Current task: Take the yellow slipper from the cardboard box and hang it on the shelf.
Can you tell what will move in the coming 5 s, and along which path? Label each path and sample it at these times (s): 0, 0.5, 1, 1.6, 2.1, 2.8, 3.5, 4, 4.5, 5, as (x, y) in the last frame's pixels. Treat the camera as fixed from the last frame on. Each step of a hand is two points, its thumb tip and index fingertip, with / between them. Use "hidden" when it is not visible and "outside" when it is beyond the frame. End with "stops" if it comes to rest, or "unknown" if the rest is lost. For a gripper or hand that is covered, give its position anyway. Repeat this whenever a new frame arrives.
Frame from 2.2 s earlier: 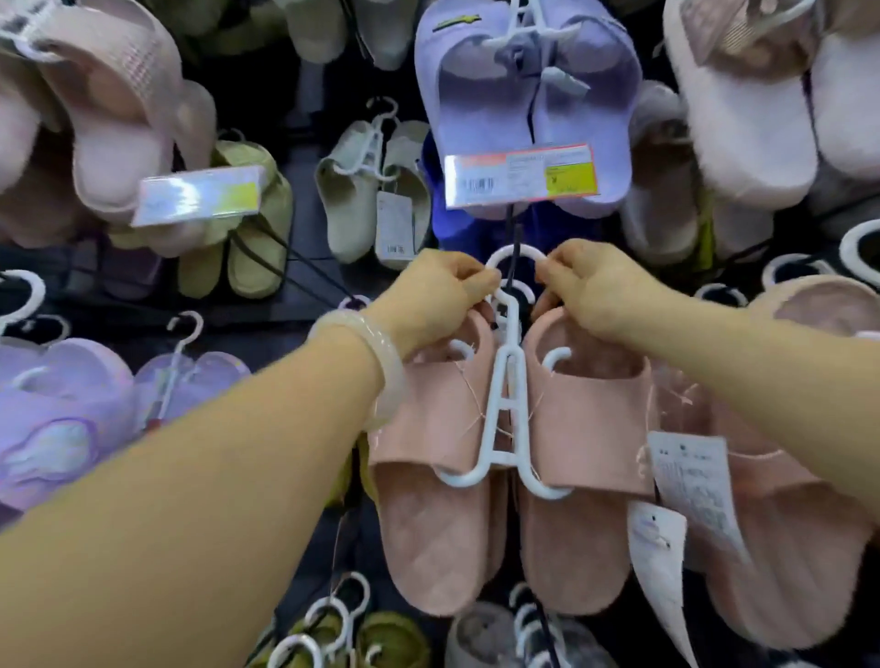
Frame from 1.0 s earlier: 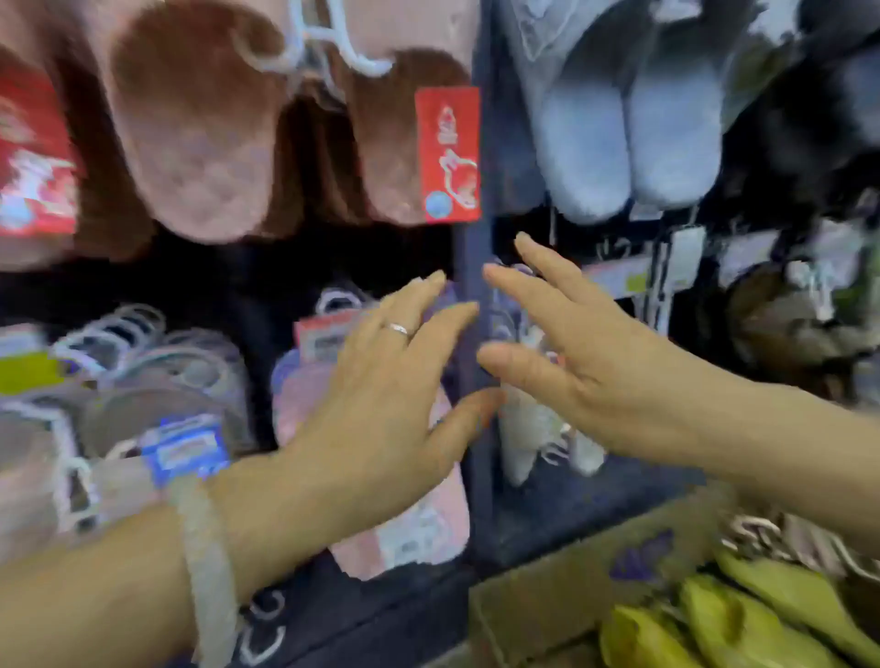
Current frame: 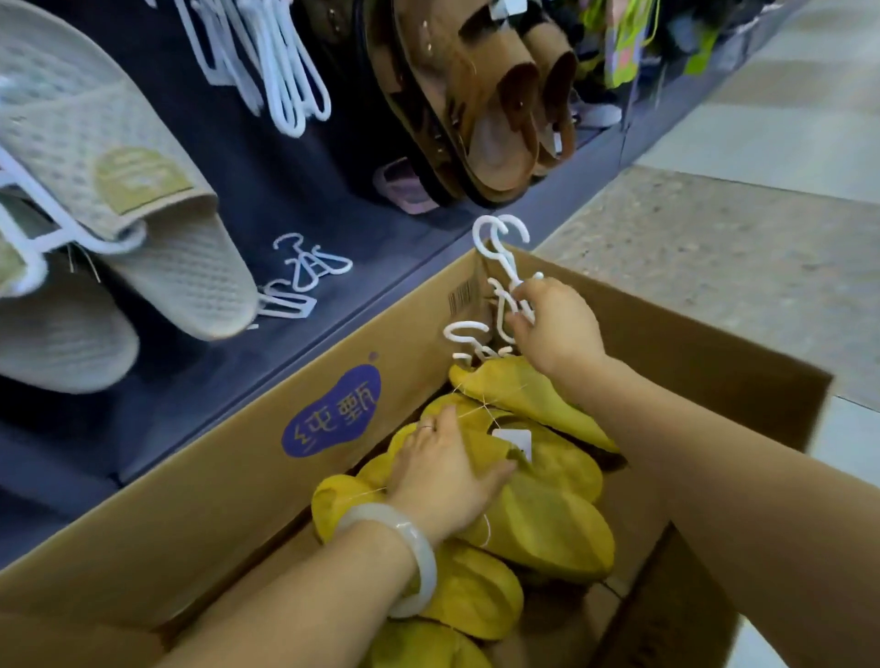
yellow quilted slipper pair: (529, 489) (510, 496) (493, 525) (474, 521) (392, 594) (347, 638) (409, 616) (395, 618) (378, 636) (395, 641)
white plastic slipper hanger: (474, 344) (466, 354) (478, 405) (456, 414) (334, 503) (401, 557) (388, 541) (408, 622) (382, 573) (404, 549)
left hand: (514, 457)/(453, 394) (512, 502)/(460, 414) (468, 514)/(427, 437) (461, 510)/(381, 420) (299, 660)/(282, 501) (323, 554)/(330, 527) (354, 512)/(299, 572) (399, 570)/(329, 620) (344, 509)/(304, 563) (364, 499)/(332, 555)
right hand: (511, 305)/(517, 294) (456, 343)/(467, 357) (512, 318)/(519, 345) (501, 341)/(491, 381) (420, 440)/(422, 486) (306, 439)/(322, 481) (409, 417)/(440, 406) (405, 459)/(436, 433) (389, 501)/(415, 490) (330, 444)/(360, 431)

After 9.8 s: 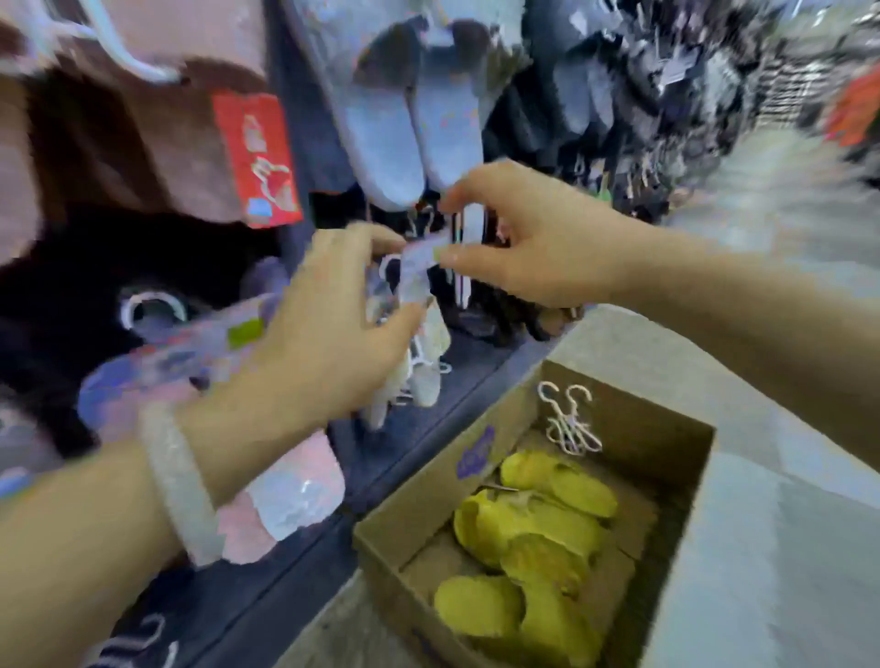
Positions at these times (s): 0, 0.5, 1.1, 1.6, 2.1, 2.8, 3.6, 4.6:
yellow quilted slipper pair: (529, 530) (557, 512) (535, 534) (551, 588) (558, 576) (543, 541) (545, 587) (536, 591)
white plastic slipper hanger: (575, 420) (590, 415) (561, 418) (588, 482) (567, 485) (575, 488) (548, 517) (568, 577)
left hand: (415, 287)/(397, 231) (535, 497)/(503, 478) (532, 534)/(466, 510) (531, 520)/(519, 533) (528, 518)/(520, 532) (517, 497)/(508, 508) (514, 539)/(512, 551) (513, 538)/(484, 531)
right hand: (428, 240)/(430, 192) (576, 420)/(583, 425) (541, 407)/(548, 414) (556, 446)/(569, 458) (534, 458)/(546, 470) (542, 458)/(548, 465) (550, 481)/(559, 489) (509, 541)/(530, 549)

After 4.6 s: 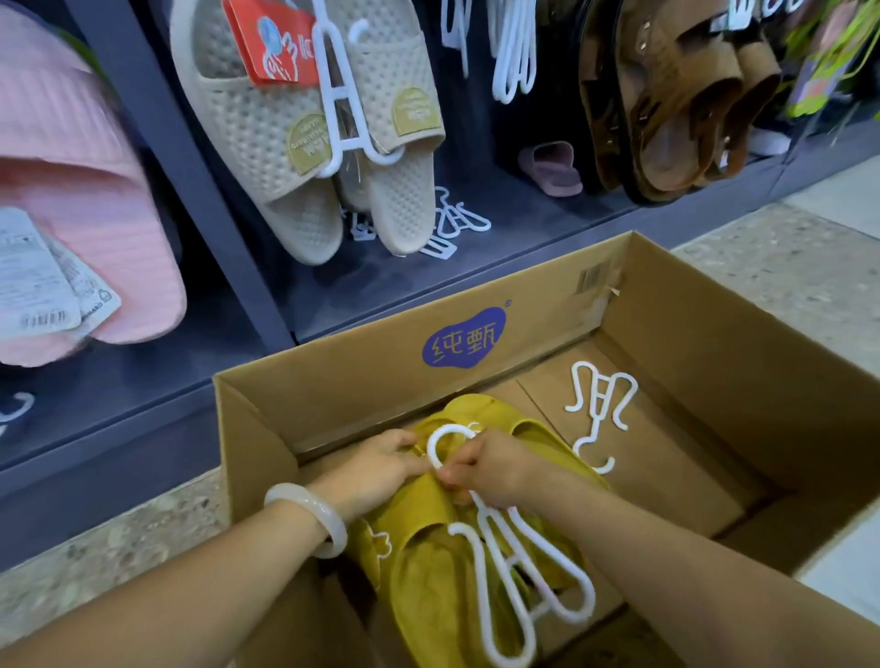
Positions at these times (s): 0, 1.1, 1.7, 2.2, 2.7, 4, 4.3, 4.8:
yellow quilted slipper pair: (461, 544) (463, 553) (468, 529) (475, 538) (478, 547) (537, 459) (422, 326) outside
white plastic slipper hanger: (506, 551) (437, 497) (438, 512) (429, 511) (423, 484) (430, 463) hidden hidden
left hand: (441, 466)/(423, 440) (440, 462)/(413, 432) (437, 493)/(418, 427) (424, 416)/(418, 430) (384, 372)/(385, 399) (397, 399)/(382, 414) unknown
right hand: (438, 467)/(456, 490) (466, 479)/(449, 431) (469, 391)/(491, 392) (454, 446)/(476, 442) (446, 468)/(477, 441) (459, 260)/(477, 312) unknown

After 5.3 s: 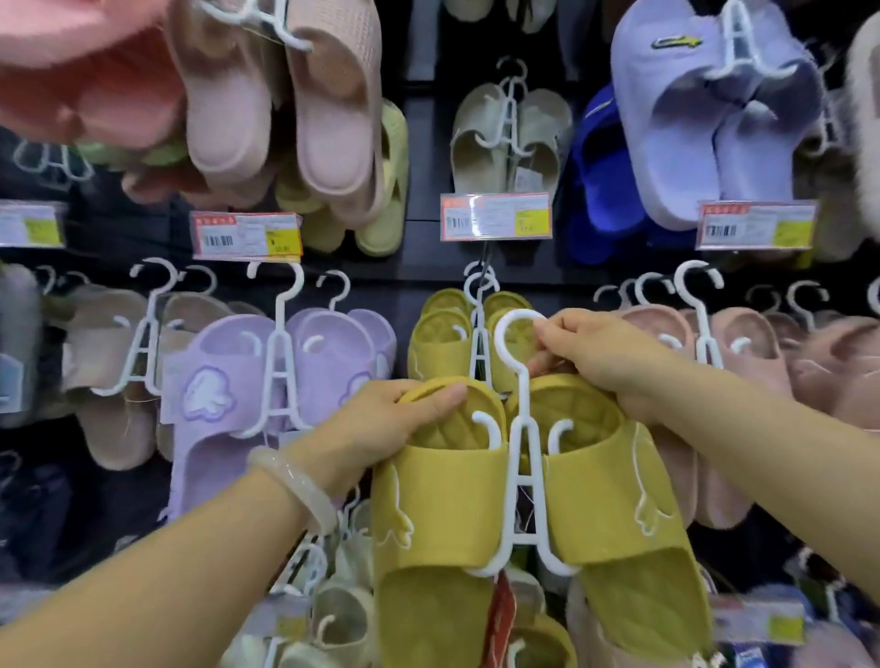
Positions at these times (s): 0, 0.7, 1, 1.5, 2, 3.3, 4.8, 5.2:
yellow quilted slipper pair: (529, 516) (510, 384) (505, 391) (460, 369) (460, 369) hidden hidden hidden
white plastic slipper hanger: (524, 461) (484, 351) (480, 356) (492, 361) hidden hidden hidden hidden
left hand: (468, 391)/(465, 412) (439, 320)/(397, 320) (471, 412)/(448, 338) (645, 518)/(616, 438) outside outside outside outside
right hand: (528, 320)/(532, 349) (492, 271)/(504, 265) (468, 365)/(482, 311) (629, 535)/(631, 466) outside outside outside outside

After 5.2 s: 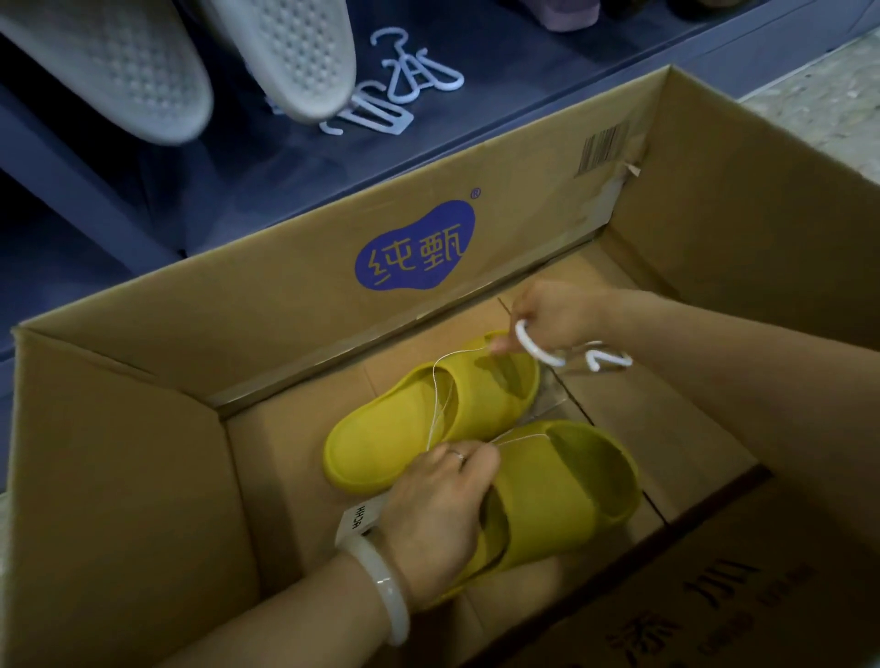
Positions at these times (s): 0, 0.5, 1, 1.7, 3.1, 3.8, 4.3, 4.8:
plain yellow slipper pair: (488, 455) (423, 431) (454, 482) (454, 494) (476, 500) (476, 496) (477, 498) (469, 489)
white plastic slipper hanger: (577, 354) (590, 387) (546, 362) (587, 463) (570, 411) (471, 482) (489, 456) (493, 410)
left hand: (470, 494)/(491, 470) (298, 332)/(300, 318) (380, 413)/(358, 376) (384, 460)/(370, 467) (398, 462)/(383, 422) (422, 405)/(424, 391) (445, 415)/(450, 371) (450, 415)/(457, 382)
right hand: (521, 335)/(530, 346) (529, 403)/(534, 408) (516, 299)/(513, 323) (486, 428)/(532, 430) (513, 374)/(516, 382) (457, 390)/(457, 394) (486, 375)/(483, 375) (495, 340)/(490, 344)

